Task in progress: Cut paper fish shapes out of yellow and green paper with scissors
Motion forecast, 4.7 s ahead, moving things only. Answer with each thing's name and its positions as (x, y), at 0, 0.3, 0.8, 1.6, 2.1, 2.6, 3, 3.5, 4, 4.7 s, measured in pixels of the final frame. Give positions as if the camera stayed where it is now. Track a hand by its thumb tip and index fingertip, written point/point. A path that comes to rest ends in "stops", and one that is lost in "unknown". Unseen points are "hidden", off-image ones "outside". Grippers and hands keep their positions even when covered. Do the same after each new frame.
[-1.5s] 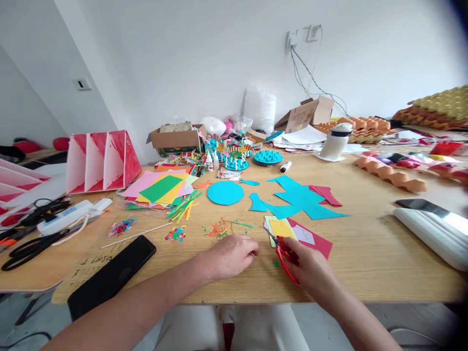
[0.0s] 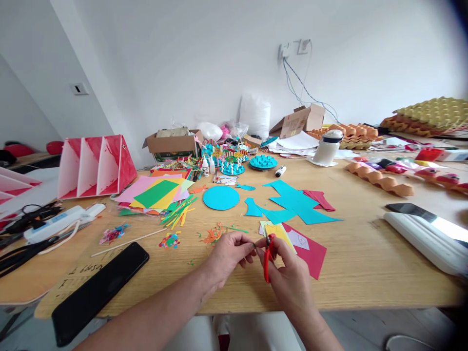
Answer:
red-handled scissors: (268, 253) (272, 246) (258, 247) (256, 243) (246, 237) (246, 241) (248, 262) (243, 265) stops
small green paper piece: (254, 246) (250, 244) (247, 244) (241, 243) (234, 238) (234, 240) (226, 239) stops
left hand: (261, 244)/(256, 251) (248, 246)/(249, 250) (240, 246)/(244, 254) (237, 247)/(238, 254) (235, 240)/(235, 247) (233, 240)/(232, 249) (227, 237)/(226, 246) (229, 239)/(229, 249) (229, 239)/(230, 249) (227, 238)/(225, 247)
right hand: (261, 251)/(263, 250) (256, 243)/(258, 244) (247, 244)/(251, 247) (246, 242)/(247, 239) (238, 235)/(243, 241) (237, 237)/(243, 242) (240, 259)/(249, 272) (234, 259)/(242, 272) (235, 261)/(243, 273) (236, 262)/(246, 275)

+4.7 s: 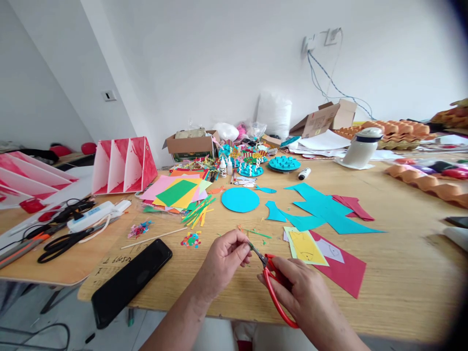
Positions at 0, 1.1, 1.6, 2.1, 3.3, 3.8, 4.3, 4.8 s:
red-handled scissors: (271, 275) (269, 276) (271, 276) (268, 260) (271, 244) (271, 246) (269, 248) (279, 252)
small green paper piece: (251, 247) (250, 249) (250, 248) (241, 243) (255, 246) stops
left hand: (253, 244)/(251, 252) (251, 249)/(250, 254) (250, 247)/(248, 252) (240, 245)/(241, 246) (255, 248)/(256, 253) (254, 247)/(254, 257) (252, 248)/(255, 258) (256, 247)/(254, 253)
right hand: (262, 269)/(273, 284) (261, 271)/(270, 283) (261, 272)/(274, 285) (259, 260)/(264, 267) (258, 243)/(260, 242) (260, 246)/(266, 247) (260, 249)/(264, 249) (265, 249)/(268, 251)

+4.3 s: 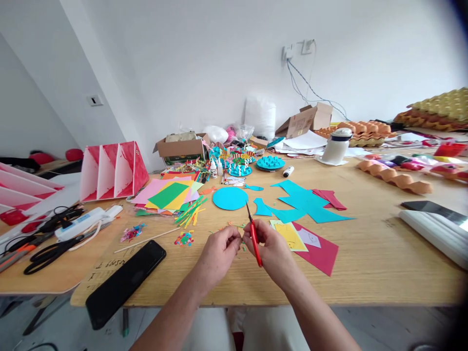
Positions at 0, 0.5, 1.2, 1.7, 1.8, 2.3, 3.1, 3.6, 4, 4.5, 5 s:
red-handled scissors: (254, 238) (263, 241) (255, 263) stops
small green paper piece: (242, 241) (242, 240) (239, 236) (240, 235) (240, 235) (239, 234) (237, 234) (235, 235) stops
left hand: (240, 239)/(242, 248) (243, 239)/(241, 244) (240, 234)/(240, 241) (243, 234)/(244, 243) (243, 234)/(244, 243) (244, 235)/(242, 244) (239, 233)/(238, 241) stops
right hand: (247, 239)/(250, 240) (251, 239)/(254, 241) (248, 256)/(258, 270) (247, 256)/(254, 267) (247, 256)/(254, 267) (249, 256)/(257, 271) stops

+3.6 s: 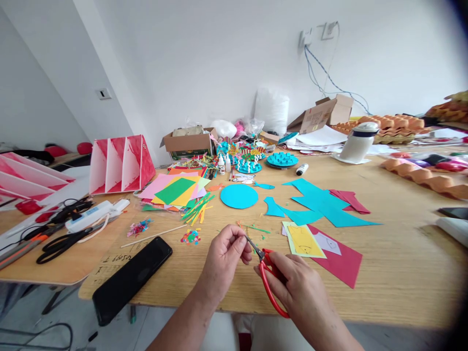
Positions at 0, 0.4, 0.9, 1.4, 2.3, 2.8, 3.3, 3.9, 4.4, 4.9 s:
red-handled scissors: (268, 271) (266, 270) (266, 270) (267, 271) (273, 256) (262, 243) (264, 243) (270, 276) (272, 285) (280, 294)
small green paper piece: (246, 238) (246, 240) (248, 242) (247, 242) (244, 242) (247, 243) (248, 245) (243, 245) (246, 251) (248, 259)
left hand: (248, 236)/(247, 242) (248, 239)/(246, 241) (252, 243)/(249, 244) (251, 243)/(248, 244) (246, 242)/(243, 243) (249, 247)/(245, 250) (247, 247)/(250, 258) (244, 245)/(245, 257) (246, 251)/(248, 263) (250, 261)/(247, 271)
right hand: (259, 262)/(269, 278) (259, 263)/(267, 277) (260, 263)/(266, 275) (262, 265)/(268, 277) (258, 254)/(261, 257) (248, 244)/(250, 241) (250, 245)/(252, 242) (259, 268)/(268, 285) (259, 276)/(271, 295) (269, 288)/(285, 303)

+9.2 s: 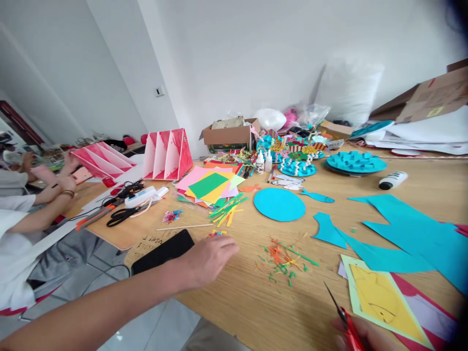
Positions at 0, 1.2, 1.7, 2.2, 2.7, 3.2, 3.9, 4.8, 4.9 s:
pile of orange and green paper scraps: (282, 257) (286, 268) (281, 267) (284, 277) (277, 263) (280, 267) (281, 272) hidden hidden
left hand: (230, 256)/(244, 254) (295, 279)/(297, 251) (303, 318)/(322, 300) (283, 293)/(295, 263) (272, 277)/(278, 251) (275, 256)/(278, 247) (280, 291)/(294, 265) (319, 302)/(325, 273) (331, 307)/(333, 275)

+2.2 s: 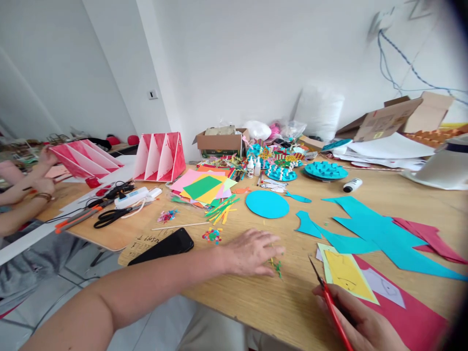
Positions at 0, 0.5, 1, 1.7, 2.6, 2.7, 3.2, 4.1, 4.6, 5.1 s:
red-handled scissors: (329, 302) (327, 303) (329, 303) (328, 304) (330, 305) (330, 305) (329, 307) (329, 309) (332, 308) (376, 314)
pile of orange and green paper scraps: (274, 263) (268, 253) (270, 256) (272, 260) hidden hidden hidden hidden hidden hidden
left hand: (274, 276)/(283, 250) (264, 265)/(268, 243) (267, 247)/(269, 239) (272, 274)/(282, 253) (303, 280)/(306, 258) (311, 283)/(312, 259) (316, 280)/(315, 258) (313, 281)/(317, 272) (311, 282)/(315, 273) (297, 287)/(309, 267)
right hand: (316, 299)/(316, 304) (316, 293)/(318, 311) (316, 293)/(316, 309) (315, 293)/(319, 311) (318, 293)/(322, 313) (318, 293)/(322, 313) (319, 294)/(328, 317) (317, 293)/(326, 317) (318, 294)/(328, 317) (356, 287)/(350, 306)

